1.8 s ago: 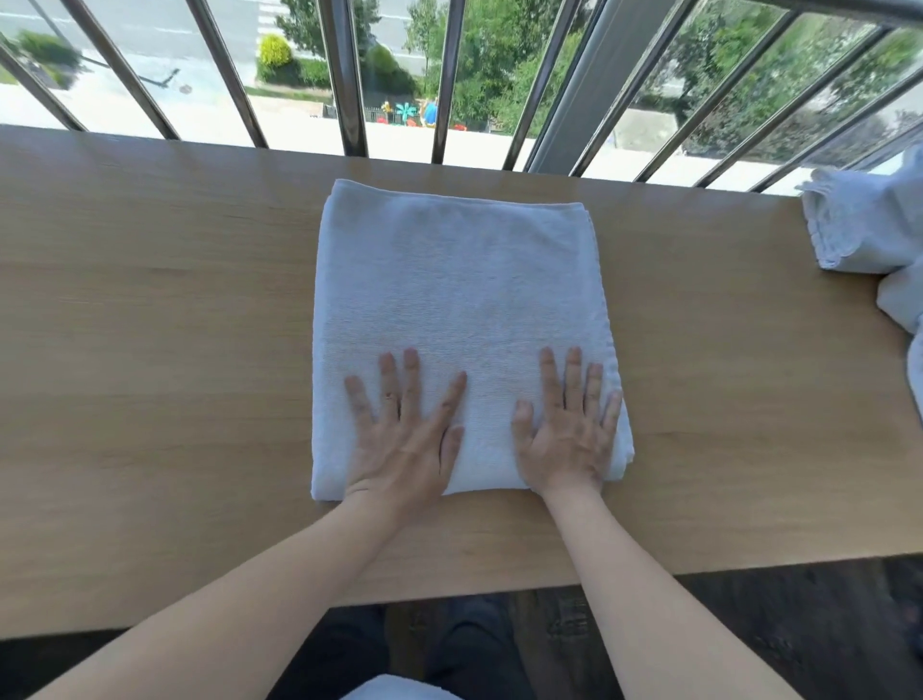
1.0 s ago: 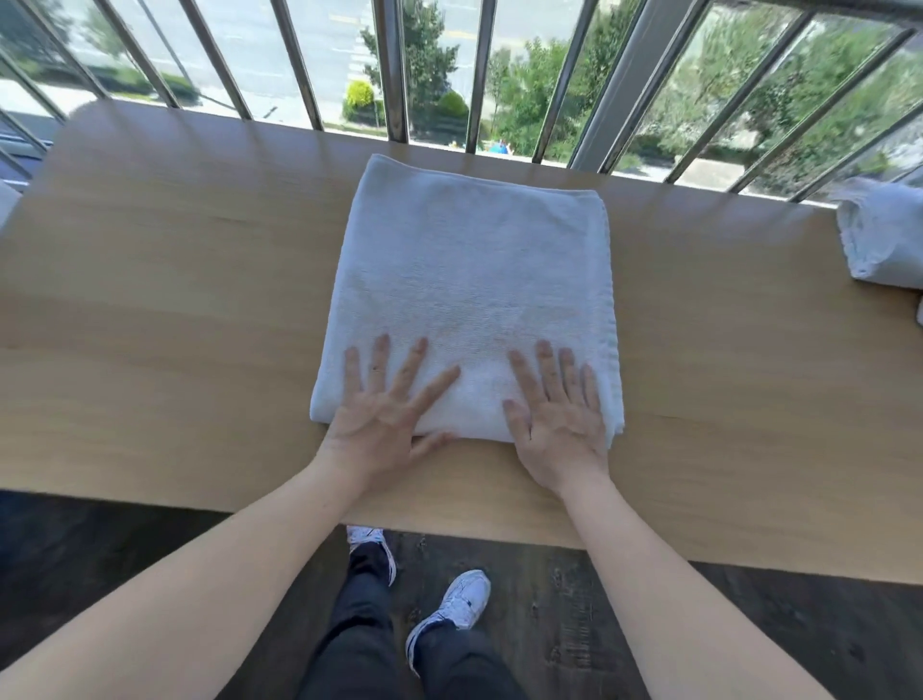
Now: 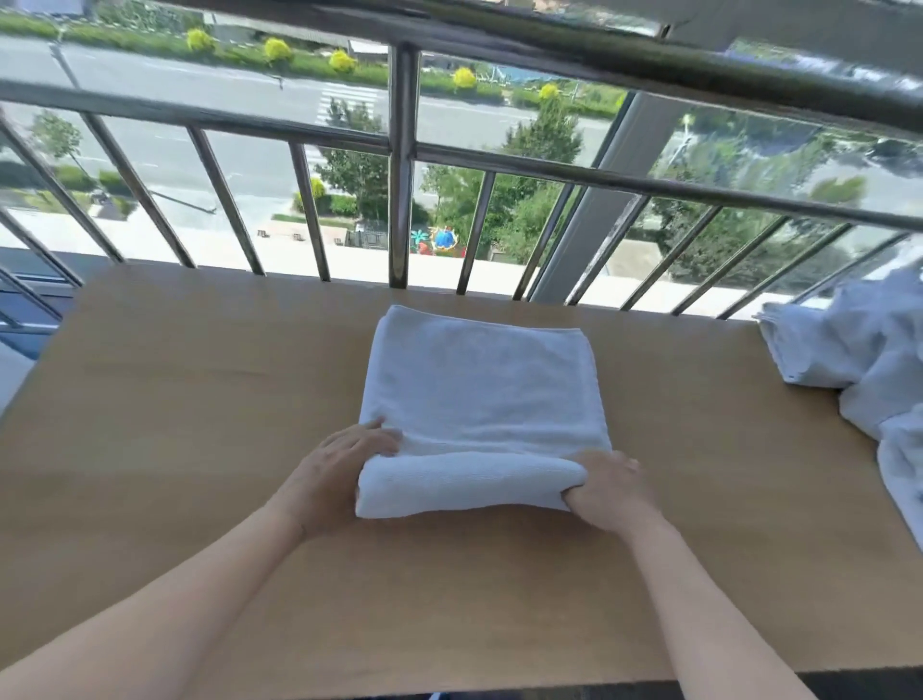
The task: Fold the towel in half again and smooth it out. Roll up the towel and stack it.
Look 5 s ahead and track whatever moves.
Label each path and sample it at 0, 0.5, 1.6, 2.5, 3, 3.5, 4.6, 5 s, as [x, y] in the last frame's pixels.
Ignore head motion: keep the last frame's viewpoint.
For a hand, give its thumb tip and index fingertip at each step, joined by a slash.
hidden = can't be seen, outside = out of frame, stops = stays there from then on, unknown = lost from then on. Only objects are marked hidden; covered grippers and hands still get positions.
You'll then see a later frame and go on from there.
white folded towel: [483, 419] [509, 348] [508, 309] [513, 319] [375, 327] [146, 291] [99, 271] [158, 329]
left hand: [393, 510]/[399, 455] [417, 359]/[400, 377] [493, 321]/[479, 294] [453, 316]/[426, 280] [347, 325]/[329, 285] [134, 291]/[112, 253] [260, 343]/[261, 308] [487, 456]/[475, 411]
right hand: [575, 493]/[570, 495] [578, 361]/[583, 360] [542, 313]/[539, 306] [547, 320]/[568, 302] [456, 336]/[489, 318] [267, 285]/[311, 271] [297, 356]/[322, 325] [539, 475]/[561, 433]

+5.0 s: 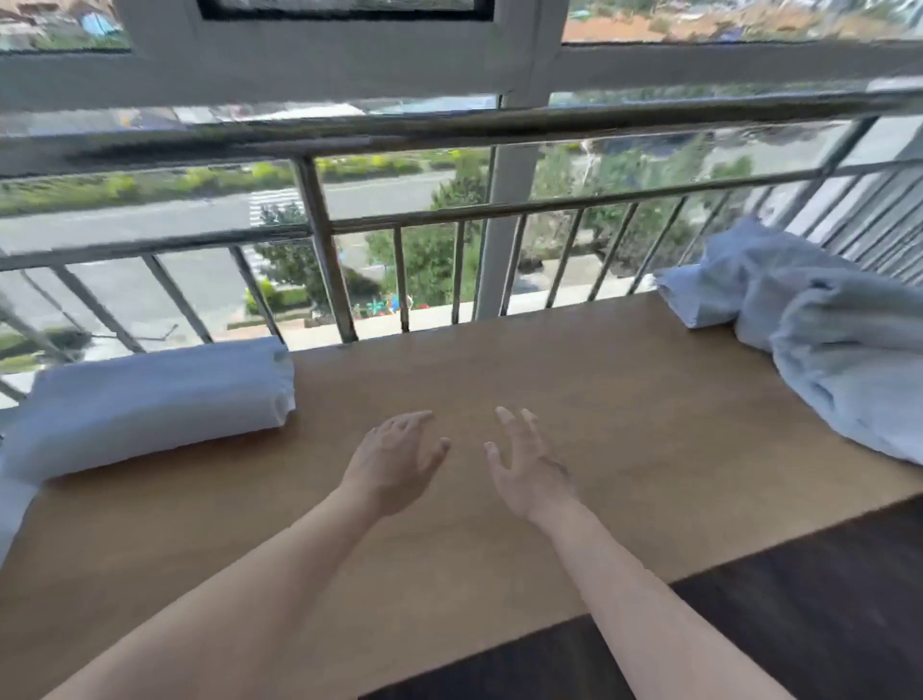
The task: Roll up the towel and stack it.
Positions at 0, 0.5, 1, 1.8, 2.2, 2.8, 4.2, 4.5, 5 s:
large white towel: hidden [888, 348] [888, 348] [883, 344] [878, 343] outside [562, 456] [566, 453] [544, 455]
left hand: [445, 441]/[430, 412] [744, 463]/[711, 432] [854, 387]/[816, 374] [872, 309]/[831, 277] [867, 298]/[820, 290] [892, 302]/[828, 297] [415, 416]/[411, 474] [442, 407]/[448, 446] [441, 398]/[414, 410]
right hand: [489, 443]/[501, 408] [816, 476]/[826, 442] [915, 437]/[922, 419] [898, 340]/[910, 321] [899, 326]/[899, 335] outside [502, 394]/[512, 406] [503, 400]/[505, 404] [510, 423]/[506, 396]

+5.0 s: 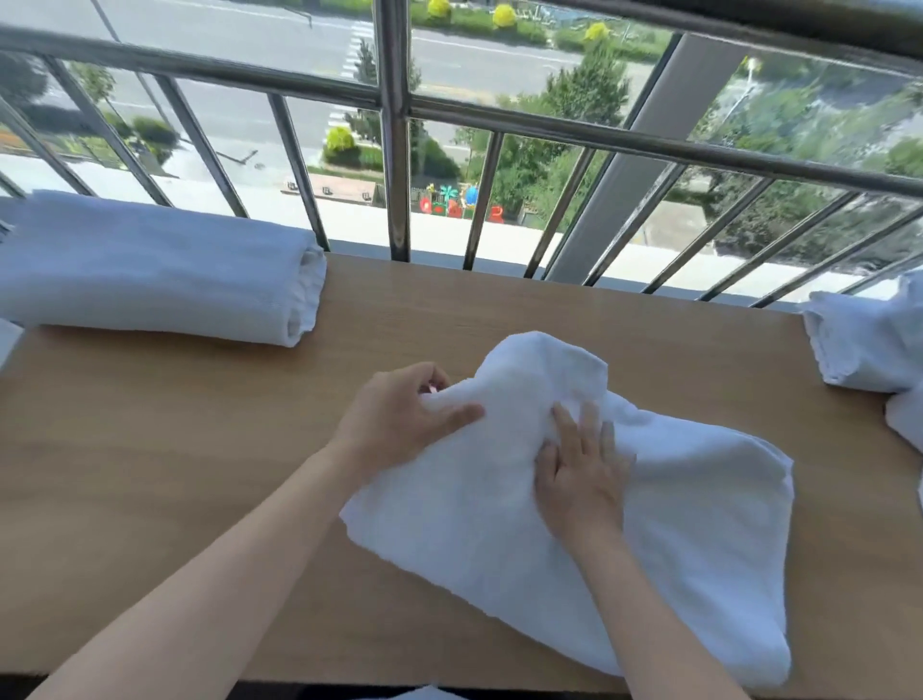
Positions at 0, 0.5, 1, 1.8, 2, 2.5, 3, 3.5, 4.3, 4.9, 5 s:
large white towel: [584, 505] [582, 496] [663, 507] [664, 493] [663, 494] [663, 497] [700, 487] [738, 486] [817, 511] [728, 478] [684, 473]
left hand: [480, 408]/[442, 403] [441, 392]/[431, 414] [596, 447]/[564, 464] [485, 404]/[450, 369] [478, 413]/[469, 403] [526, 440]/[523, 425] [564, 419]/[557, 444] [653, 441]/[632, 478] [704, 450]/[692, 432] [539, 362]/[500, 343] [495, 364]/[454, 360]
right hand: [555, 443]/[562, 405] [546, 450]/[584, 410] [598, 456]/[629, 421] [611, 444]/[637, 407] [575, 441]/[587, 408] [580, 381]/[583, 355] [626, 407]/[646, 378] [661, 412]/[670, 387] [712, 401]/[751, 375] [543, 376]/[566, 338] [503, 389]/[523, 348]

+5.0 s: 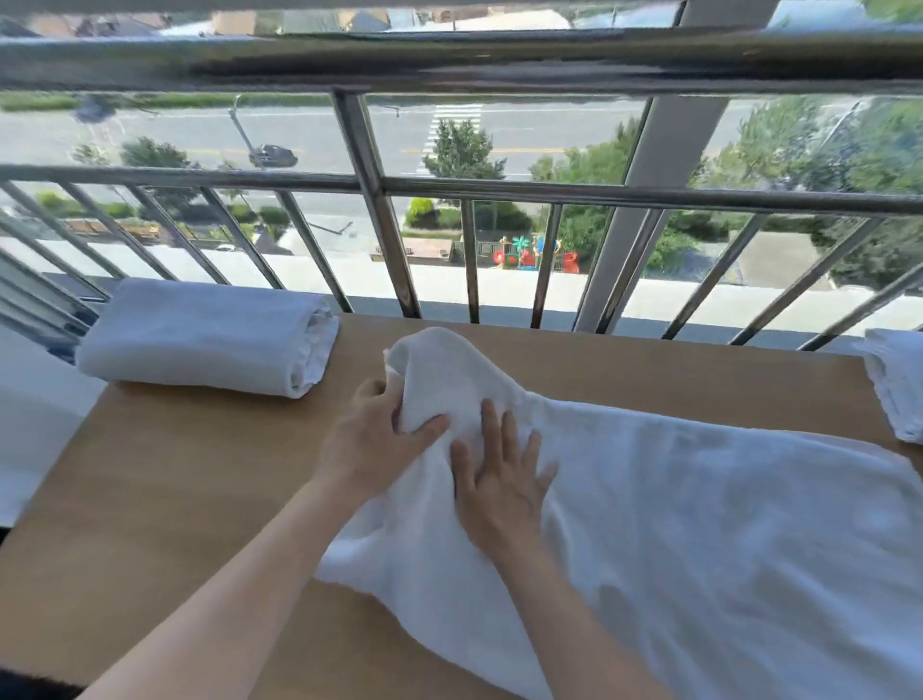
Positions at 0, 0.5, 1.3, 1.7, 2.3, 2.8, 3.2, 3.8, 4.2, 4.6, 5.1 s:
large white towel: [635, 541] [594, 557] [564, 542] [545, 518] [561, 524] [550, 516] [546, 512] [537, 497] [538, 498] [526, 491] [514, 486]
left hand: [445, 417]/[416, 412] [416, 448]/[417, 439] [356, 448]/[364, 438] [332, 483]/[342, 463] [325, 546]/[340, 538] [314, 562]/[314, 576] [299, 557]/[304, 583] [304, 526]/[302, 548] [308, 524]/[293, 553] [304, 513]/[284, 536] [281, 530]/[277, 547]
right hand: [462, 441]/[491, 400] [415, 453]/[447, 416] [425, 400]/[431, 386] [426, 382]/[431, 379] [423, 395]/[423, 396] [438, 390]/[435, 392] [373, 401]/[394, 394] [389, 366]/[404, 380] [398, 377]/[397, 362] [390, 366]/[396, 351] [373, 375]/[378, 376]

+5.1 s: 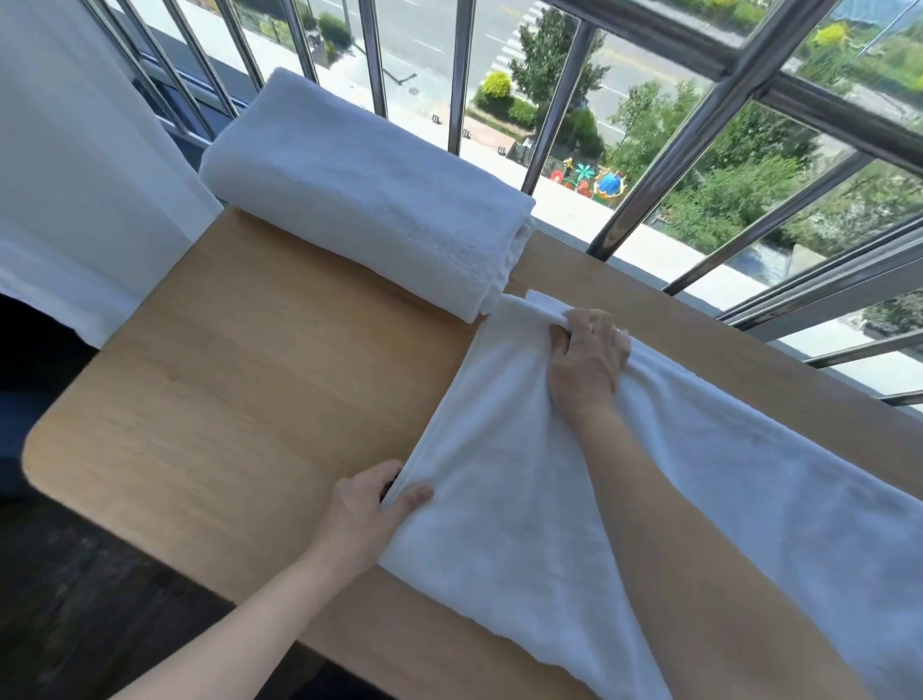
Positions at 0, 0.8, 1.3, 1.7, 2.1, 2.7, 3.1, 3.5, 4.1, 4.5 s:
large white towel: [699, 527] [716, 572] [682, 555] [665, 541] [665, 541] [721, 557] [743, 569] [758, 579] [803, 606] [821, 620]
left hand: [432, 483]/[420, 499] [508, 347]/[494, 349] [603, 472]/[586, 426] [795, 588]/[778, 507] [832, 596]/[812, 520] outside outside outside outside outside
right hand: [562, 327]/[561, 328] [644, 467]/[683, 429] [722, 525]/[765, 498] [848, 590]/[866, 553] outside outside outside outside outside outside

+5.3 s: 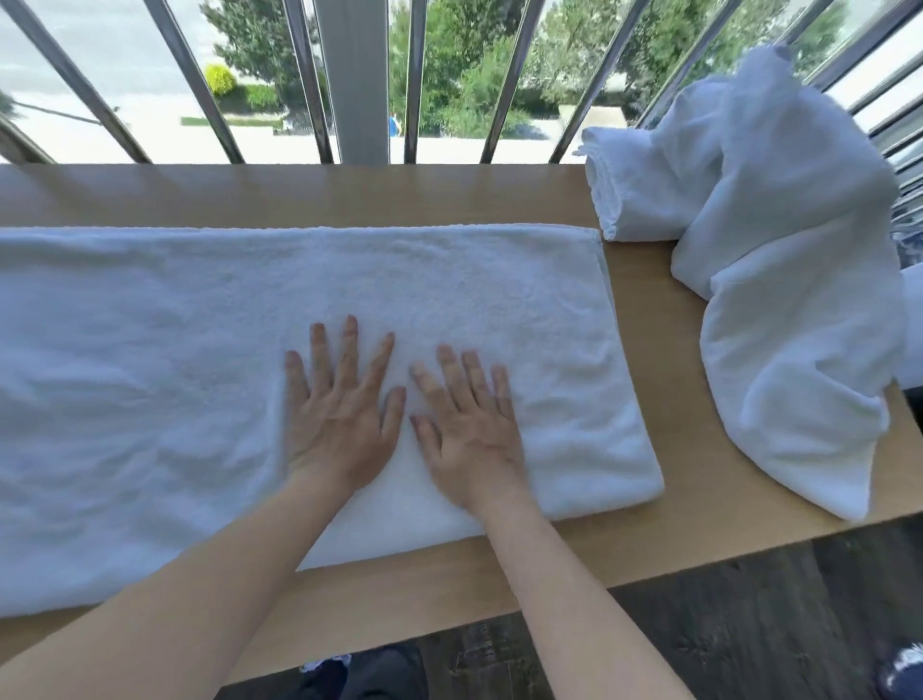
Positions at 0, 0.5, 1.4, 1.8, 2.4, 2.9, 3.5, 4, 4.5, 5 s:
left hand: [396, 387]/[380, 329] [403, 393]/[384, 330] [409, 397]/[390, 330] [273, 476]/[260, 406] [69, 408]/[56, 340] [86, 298]/[65, 248] [117, 482]/[112, 415] [157, 397]/[157, 330] [153, 373]/[156, 302] [194, 331]/[226, 283]
right hand: [421, 413]/[420, 364] [454, 309]/[458, 264] [485, 429]/[510, 375] [406, 426]/[454, 374] [191, 428]/[226, 362] [193, 422]/[228, 357] [197, 421]/[230, 359] [209, 422]/[228, 361] stops

